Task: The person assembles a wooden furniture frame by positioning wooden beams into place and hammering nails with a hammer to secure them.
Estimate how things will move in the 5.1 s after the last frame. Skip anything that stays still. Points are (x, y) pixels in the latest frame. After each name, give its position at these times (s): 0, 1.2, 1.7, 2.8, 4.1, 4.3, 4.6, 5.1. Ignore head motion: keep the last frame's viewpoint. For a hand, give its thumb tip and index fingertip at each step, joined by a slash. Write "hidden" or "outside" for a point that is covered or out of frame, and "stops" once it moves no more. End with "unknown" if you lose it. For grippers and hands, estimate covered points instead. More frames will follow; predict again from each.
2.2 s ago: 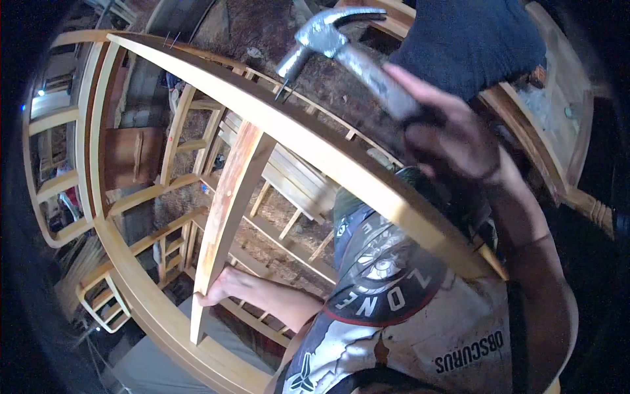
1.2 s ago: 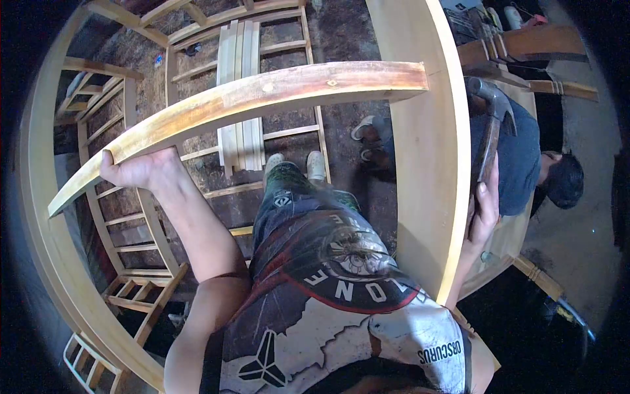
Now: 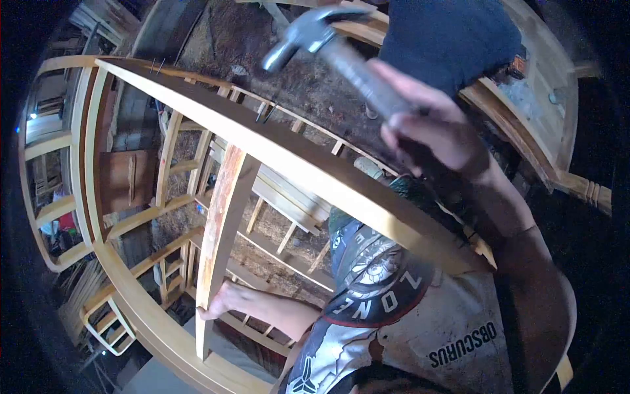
claw hammer: (349, 64) (483, 67) (472, 52) (467, 49) (403, 57) (370, 85) (345, 113) (318, 117)
wooden cross beam: (222, 227) (213, 226) (223, 229) (218, 229) (203, 252) (206, 253) (222, 238) (225, 241)
left hand: (194, 308)/(192, 293) (187, 310)/(182, 290) (191, 312)/(192, 299) (191, 320)/(191, 305) (185, 317)/(188, 305) (186, 318)/(188, 306) (187, 323)/(186, 303) (184, 322)/(187, 310)
right hand: (399, 114)/(383, 63) (491, 88)/(467, 31) (483, 94)/(465, 42) (455, 73)/(448, 33) (416, 98)/(400, 51) (401, 126)/(377, 75) (389, 167)/(350, 106) (363, 203)/(345, 114)

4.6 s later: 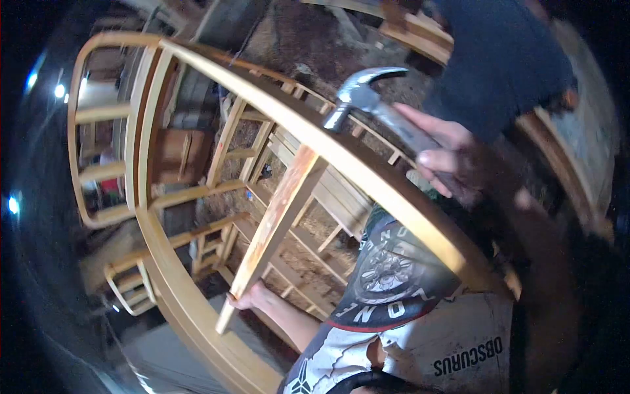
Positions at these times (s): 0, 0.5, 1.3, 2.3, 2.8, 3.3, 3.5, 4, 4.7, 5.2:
claw hammer: (394, 120) (371, 122) (443, 105) (414, 128) (428, 123) (469, 94) (410, 130) (428, 108) (418, 130) (440, 92)
wooden cross beam: (274, 225) (254, 254) (271, 220) (260, 242) (257, 237) (258, 239) (255, 239) (256, 237) (245, 242) (248, 244)
right hand: (425, 167)/(399, 115) (403, 197)/(394, 122) (458, 140)/(444, 97) (443, 144)/(427, 109) (444, 146)/(431, 107) (463, 122)/(455, 88) (436, 156)/(417, 111) (447, 138)/(435, 93) (438, 149)/(424, 99) (449, 130)/(435, 83)

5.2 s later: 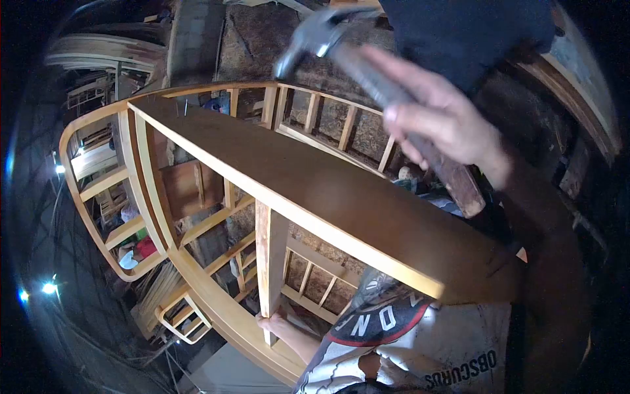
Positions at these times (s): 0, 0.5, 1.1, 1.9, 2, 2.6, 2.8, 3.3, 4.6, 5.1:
claw hammer: (369, 77) (350, 143) (239, 194) (279, 212) (273, 216) (278, 257) (281, 252) (252, 304) (256, 334) (264, 335)
wooden cross beam: (269, 261) (278, 247) (282, 239) (262, 340) (262, 340) (262, 340) (262, 340) (268, 335) (294, 297) (304, 302)
left hand: (258, 310)/(261, 303) (256, 309)/(259, 301) (254, 305)/(260, 297) (300, 325)/(304, 316) (326, 320)/(329, 316) (281, 342)/(284, 345) (273, 348)/(279, 345) (266, 341)/(268, 337) (268, 342)/(269, 339) (268, 347)/(270, 347)
right hand: (390, 123)/(364, 65) (379, 171)/(345, 112) (304, 289)/(257, 151) (277, 245)/(271, 183) (283, 248)/(276, 191) (292, 286)/(277, 229) (287, 276)/(276, 224) (254, 319)/(238, 287) (265, 344)/(266, 329) (275, 346)/(272, 330)

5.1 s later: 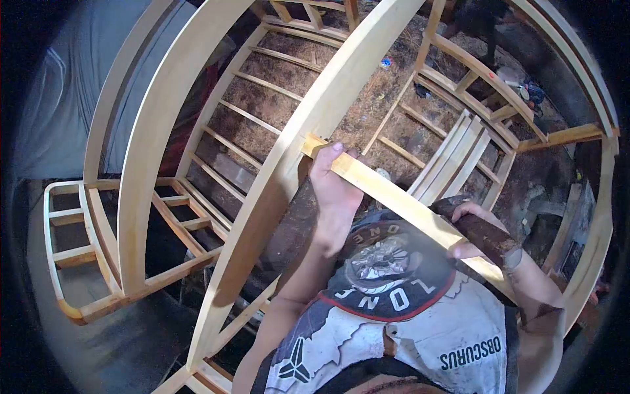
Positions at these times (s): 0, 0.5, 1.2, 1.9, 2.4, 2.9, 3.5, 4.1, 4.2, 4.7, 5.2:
claw hammer: (477, 229) (485, 227) (493, 211) (500, 213) (509, 206) (531, 179) (529, 162) (529, 99) (520, 64) (290, 47) (286, 50)
wooden cross beam: (418, 215) (424, 206) (431, 186) (436, 175) (439, 170) (441, 178) (442, 182) (447, 194) (462, 206) (477, 221) (482, 219)
left hand: (335, 143)/(336, 150) (338, 141)/(341, 144) (343, 129)/(337, 107) (343, 125)/(348, 115) (347, 126)/(349, 112) (342, 123)/(351, 115) (342, 124)/(352, 117) (344, 138)/(347, 123) (352, 144)/(350, 125) (372, 161)/(368, 137) (380, 169)/(377, 144)
right hand: (453, 255)/(456, 221) (458, 249)/(463, 215) (465, 230)/(468, 200) (471, 231)/(472, 200) (481, 224)/(479, 191) (541, 184)/(517, 159) (537, 167)/(518, 139) (509, 133)/(509, 105) (501, 110)/(500, 77) (319, 31)/(298, 28) (312, 27)/(300, 26)

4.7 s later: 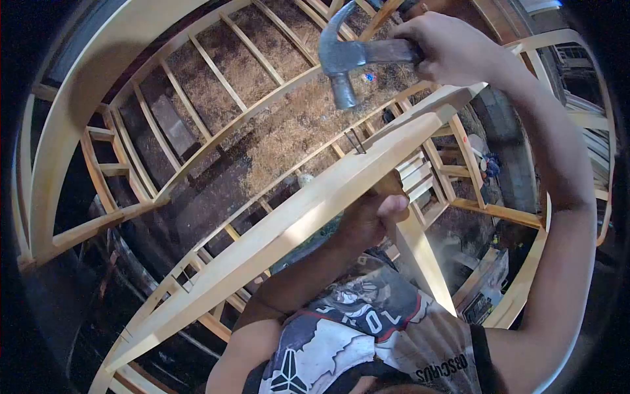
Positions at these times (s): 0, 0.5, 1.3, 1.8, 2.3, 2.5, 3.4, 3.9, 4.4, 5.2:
claw hammer: (379, 52) (374, 51) (355, 19) (376, 50) (460, 182) (413, 198) (343, 181) (380, 162) (410, 145) (546, 116)
wooden cross beam: (418, 256) (419, 255) (420, 260) (419, 259) (418, 252) (417, 247) (411, 236) (410, 236) (422, 232) (415, 258)
left hand: (398, 202)/(394, 175) (399, 210)/(395, 182) (396, 211)/(392, 185) (393, 205)/(388, 178) (392, 191)/(392, 179) (416, 215)/(412, 214) (419, 215)/(415, 211) (418, 214)/(415, 210) (385, 149)/(388, 138) (408, 209)/(418, 196)
right hand: (421, 64)/(403, 44) (421, 58)/(407, 44) (422, 57)/(418, 58) (427, 70)/(423, 55) (448, 197)/(448, 179) (404, 212)/(402, 200) (369, 224)/(359, 202) (369, 215)/(361, 200) (404, 163)/(404, 160) (530, 148)/(529, 112)

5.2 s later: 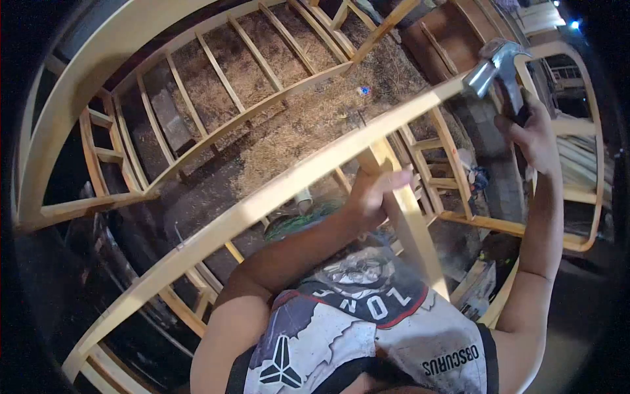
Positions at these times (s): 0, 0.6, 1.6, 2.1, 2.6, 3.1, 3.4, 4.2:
claw hammer: (510, 94) (361, 61) (446, 33) (374, 71) (428, 39) (384, 53) (391, 88) (427, 28)
wooden cross beam: (408, 222) (422, 244) stops
left hand: (401, 173)/(407, 167) (411, 196)/(413, 183) (430, 200)/(432, 191) (435, 197)/(437, 191) (433, 195)/(435, 191) (434, 195)/(436, 192) (434, 194)/(436, 191) (429, 195)/(432, 196)
right hand: (498, 119)/(497, 94) (404, 72)/(391, 63) (386, 26)/(384, 23) (404, 41)/(409, 43) (410, 51)/(397, 46) (412, 44)/(403, 42) (422, 65)/(409, 65) (398, 25)/(388, 16)

